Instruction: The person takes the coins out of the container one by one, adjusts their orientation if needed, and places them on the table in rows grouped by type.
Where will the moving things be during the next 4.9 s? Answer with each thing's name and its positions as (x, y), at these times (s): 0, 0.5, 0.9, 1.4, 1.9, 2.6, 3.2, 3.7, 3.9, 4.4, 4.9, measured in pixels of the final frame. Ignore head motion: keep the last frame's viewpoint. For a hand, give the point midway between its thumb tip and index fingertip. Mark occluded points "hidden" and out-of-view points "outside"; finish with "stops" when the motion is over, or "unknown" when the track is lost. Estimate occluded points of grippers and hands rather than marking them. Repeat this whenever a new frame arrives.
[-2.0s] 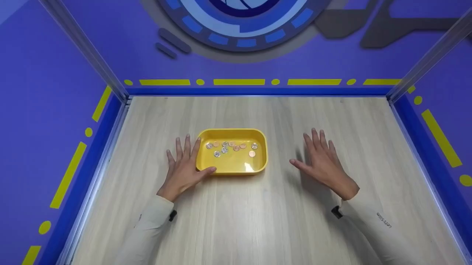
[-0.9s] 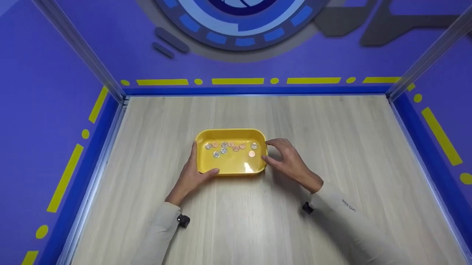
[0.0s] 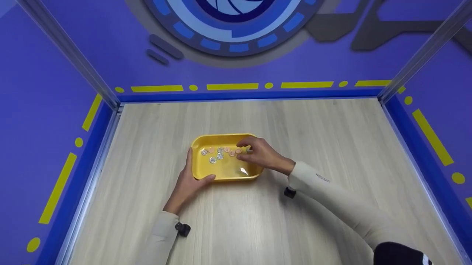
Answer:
silver coin: (220, 157) (220, 157) (220, 157) (220, 157) (219, 157) hidden hidden hidden (234, 153) (250, 149) (263, 150)
right hand: (240, 154) (230, 155) (223, 157) (223, 158) (221, 159) (223, 160) (220, 159) (235, 155) (238, 156) (252, 152) (267, 153)

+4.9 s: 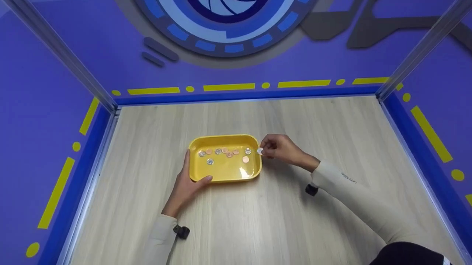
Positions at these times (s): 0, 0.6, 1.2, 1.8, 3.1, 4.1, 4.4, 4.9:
silver coin: (260, 151) (275, 153) (276, 152) (275, 153) hidden (276, 153) stops
right hand: (265, 154) (279, 156) (279, 155) (279, 156) (252, 150) (233, 157) stops

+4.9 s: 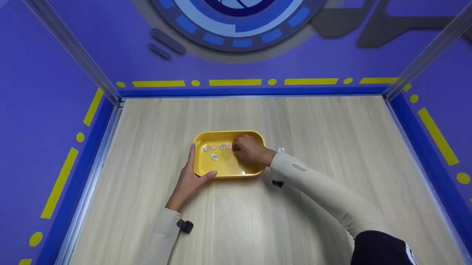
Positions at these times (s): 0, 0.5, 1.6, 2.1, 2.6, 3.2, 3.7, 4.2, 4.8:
copper coin: hidden hidden (243, 155) (256, 153) (272, 154) (278, 159) stops
right hand: (236, 154) (237, 154) (246, 158) (260, 156) (275, 157) (281, 163) stops

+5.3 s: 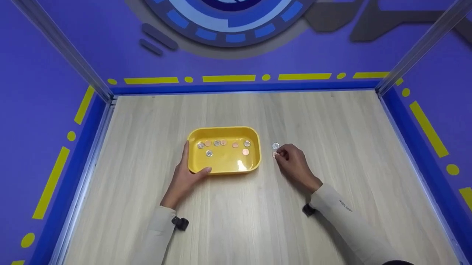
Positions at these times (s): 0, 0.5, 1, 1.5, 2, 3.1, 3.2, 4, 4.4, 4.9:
copper coin: (246, 152) (246, 152) (246, 152) hidden hidden hidden (238, 147) (273, 146) (282, 155) (283, 155)
right hand: (278, 157) (278, 148) (256, 146) (245, 154) (248, 155) (239, 153) (241, 151) (276, 148) (285, 157) (286, 157)

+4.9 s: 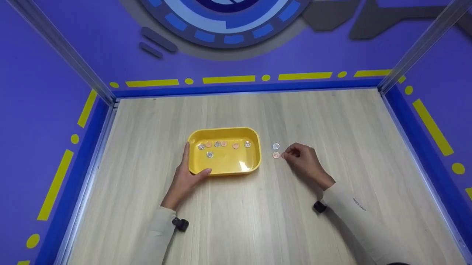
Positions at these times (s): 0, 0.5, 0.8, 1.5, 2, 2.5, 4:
right hand: (287, 158) (287, 157) (287, 157) (271, 146) (248, 146) (249, 151) (239, 154)

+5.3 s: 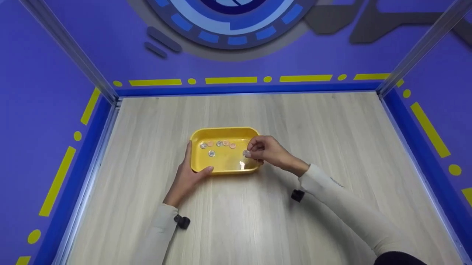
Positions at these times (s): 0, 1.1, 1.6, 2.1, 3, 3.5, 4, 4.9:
silver coin: (246, 153) (284, 147) (284, 147) (284, 147) hidden hidden hidden (284, 147)
right hand: (249, 156) (287, 149) (287, 150) (285, 149) (261, 141) (250, 142) (241, 141) (234, 150)

